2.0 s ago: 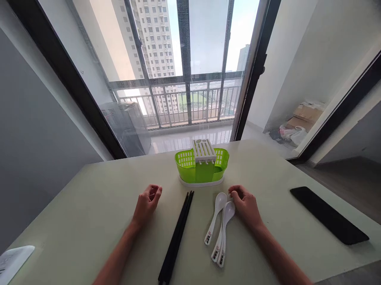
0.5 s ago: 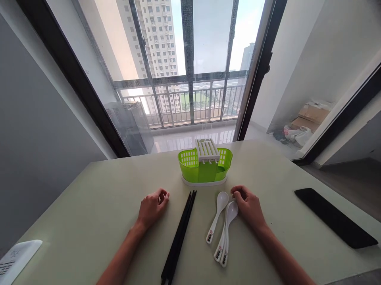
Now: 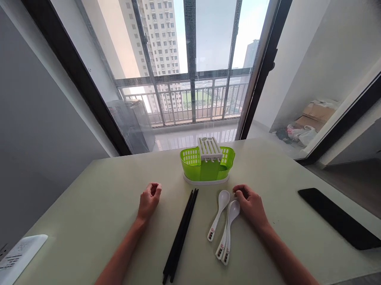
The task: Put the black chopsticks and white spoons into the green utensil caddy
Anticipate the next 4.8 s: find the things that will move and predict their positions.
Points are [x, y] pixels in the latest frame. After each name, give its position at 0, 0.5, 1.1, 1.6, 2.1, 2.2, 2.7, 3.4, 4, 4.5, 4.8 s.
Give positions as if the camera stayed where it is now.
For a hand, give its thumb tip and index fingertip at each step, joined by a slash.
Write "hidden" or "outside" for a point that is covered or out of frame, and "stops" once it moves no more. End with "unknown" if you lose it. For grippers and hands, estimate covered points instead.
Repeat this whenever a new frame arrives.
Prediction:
pair of black chopsticks: [179, 234] [179, 234] [179, 234] [177, 234] [178, 234] [178, 233] [176, 229] [174, 226] [174, 224] [162, 207] [150, 194]
left hand: [163, 184]/[163, 190] [168, 187]/[167, 193] [180, 201]/[175, 207] [187, 215]/[175, 214] [187, 214]/[175, 212] [186, 214]/[175, 212] [182, 209]/[175, 212] [179, 209]/[174, 212] [178, 210]/[174, 212] [169, 197]/[165, 197] [157, 192]/[157, 192]

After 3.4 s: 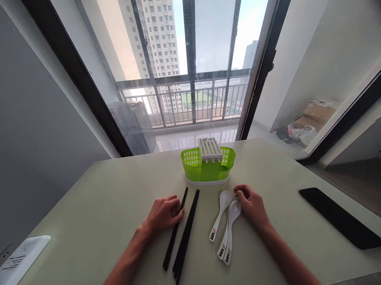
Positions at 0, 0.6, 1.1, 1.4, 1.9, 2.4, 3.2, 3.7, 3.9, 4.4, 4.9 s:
pair of black chopsticks: [176, 226] [176, 225] [163, 208] [152, 195] [159, 194] [167, 194] [177, 198] [179, 201] [183, 200] [184, 198] [183, 194]
left hand: [181, 210]/[176, 213] [180, 210]/[176, 212] [171, 197]/[166, 198] [159, 192]/[159, 193] [165, 190]/[165, 190] [173, 191]/[173, 192] [181, 199]/[182, 199] [179, 203]/[184, 199] [182, 205]/[187, 200] [183, 203]/[186, 207] [183, 201]/[186, 206]
right hand: [238, 191]/[234, 192] [238, 191]/[234, 192] [238, 191]/[234, 192] [238, 191]/[234, 192] [238, 191]/[234, 192] [238, 190]/[233, 192] [234, 190]/[230, 191] [185, 195]/[182, 203] [187, 190]/[185, 201] [178, 191]/[180, 201] [174, 183]/[180, 195]

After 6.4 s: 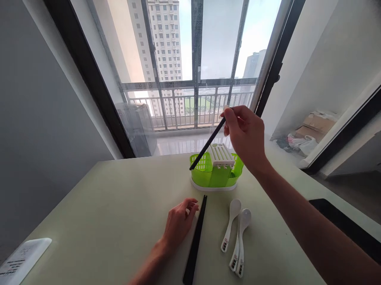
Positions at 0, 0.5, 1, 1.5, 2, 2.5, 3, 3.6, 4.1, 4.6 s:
pair of black chopsticks: [208, 143] [203, 152] stops
pair of black chopsticks: [195, 238] [195, 238] [195, 238] [196, 240] [195, 237] [170, 207] [171, 206] [182, 202] [186, 193] [196, 200]
left hand: [196, 205]/[198, 204] [197, 206]/[198, 210] [200, 211]/[199, 215] [204, 216]/[198, 219] [204, 217]/[196, 218] [182, 201]/[181, 201] [182, 200]/[181, 201] [188, 197]/[187, 198] [185, 196]/[184, 200] [196, 207]/[197, 205]
right hand: [224, 110]/[221, 121] [201, 130]/[203, 135] [207, 133]/[210, 124] [246, 216]/[242, 208] [267, 236]/[265, 233] [266, 237]/[263, 234] [267, 238]/[263, 235] [257, 229]/[254, 225] [187, 190]/[185, 193] [195, 190]/[196, 199]

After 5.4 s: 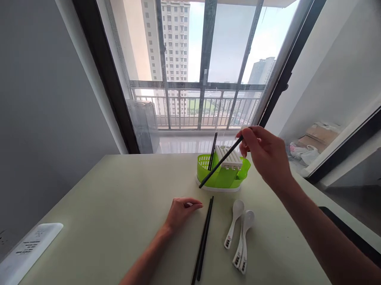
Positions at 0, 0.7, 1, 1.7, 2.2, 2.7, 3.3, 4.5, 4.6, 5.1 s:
pair of black chopsticks: [222, 161] [211, 155] stops
pair of black chopsticks: [204, 238] [204, 238] [204, 238] [194, 211] [193, 207] [194, 198] [197, 197] [227, 220] [231, 218] [235, 216]
left hand: [202, 204]/[203, 205] [202, 205]/[203, 208] [203, 207]/[203, 213] [199, 212]/[199, 210] [198, 207]/[198, 206] [195, 199]/[195, 199] [199, 196]/[202, 199] [223, 207]/[225, 209] [232, 207]/[233, 209] [235, 205]/[232, 206]
right hand: [241, 132]/[235, 141] [210, 136]/[210, 141] [215, 148]/[215, 141] [265, 232]/[259, 229] [261, 235]/[257, 233] [259, 238]/[255, 234] [258, 237]/[254, 234] [250, 247]/[237, 244] [251, 248]/[236, 243] [252, 247]/[240, 245]

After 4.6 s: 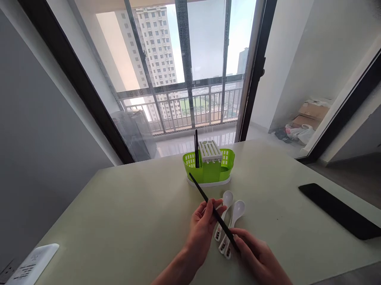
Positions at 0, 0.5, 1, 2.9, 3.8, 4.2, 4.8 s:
pair of black chopsticks: [215, 213] [217, 211] [158, 135] [195, 149] hidden hidden hidden
white spoon: [224, 214] [224, 214] [224, 214] [224, 214] [223, 212] [211, 207] [183, 146]
left hand: [213, 203]/[216, 204] [214, 200]/[215, 201] [163, 134]/[159, 136] [184, 143]/[182, 145] [227, 197]/[225, 192] [221, 191]/[219, 194] [173, 138]/[169, 139]

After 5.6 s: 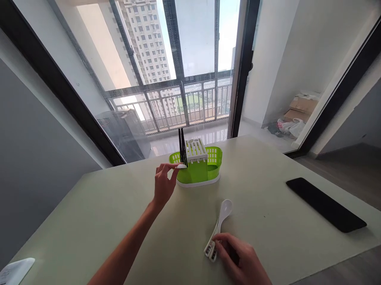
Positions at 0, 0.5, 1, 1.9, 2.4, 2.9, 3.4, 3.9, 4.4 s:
white spoon: [220, 226] [220, 226] [220, 225] [199, 212] [136, 155] [169, 160] [174, 165] stops
white spoon: [216, 230] [216, 230] [216, 230] [216, 230] [216, 230] [216, 230] [216, 230] [216, 230] [219, 214]
left hand: [179, 167]/[178, 167] [186, 192]/[186, 189] [229, 207]/[223, 204] [206, 188]/[202, 197] [123, 149]/[120, 148] [166, 160]/[165, 158] [171, 165]/[172, 163] [167, 182]/[162, 182] [228, 227]/[227, 205]

